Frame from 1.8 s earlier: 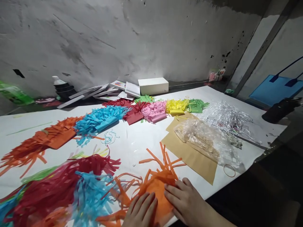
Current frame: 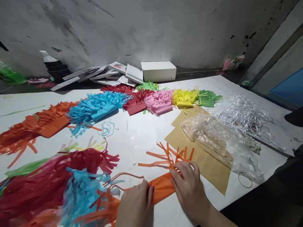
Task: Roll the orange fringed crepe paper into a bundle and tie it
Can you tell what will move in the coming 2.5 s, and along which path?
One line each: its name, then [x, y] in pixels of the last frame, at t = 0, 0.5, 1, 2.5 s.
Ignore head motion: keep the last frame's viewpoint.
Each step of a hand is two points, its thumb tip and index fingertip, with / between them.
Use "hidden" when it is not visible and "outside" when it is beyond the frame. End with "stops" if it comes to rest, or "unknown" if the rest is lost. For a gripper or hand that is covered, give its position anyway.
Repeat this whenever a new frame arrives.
orange fringed crepe paper: [162, 187] [159, 196] [163, 200] [165, 203]
left hand: [148, 186]/[148, 197] [155, 212]/[160, 204] [149, 202]/[149, 208] [152, 209]/[158, 206]
right hand: [174, 178]/[168, 177] [168, 203]/[164, 204] [178, 193]/[178, 199] [176, 196]/[174, 204]

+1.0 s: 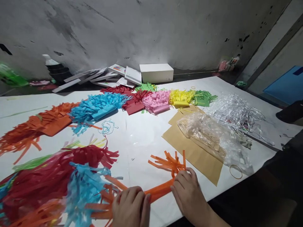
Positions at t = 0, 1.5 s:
left hand: [146, 193]/[146, 199] [149, 199]/[155, 197]
right hand: [173, 184]/[173, 189] [171, 187]/[170, 195]

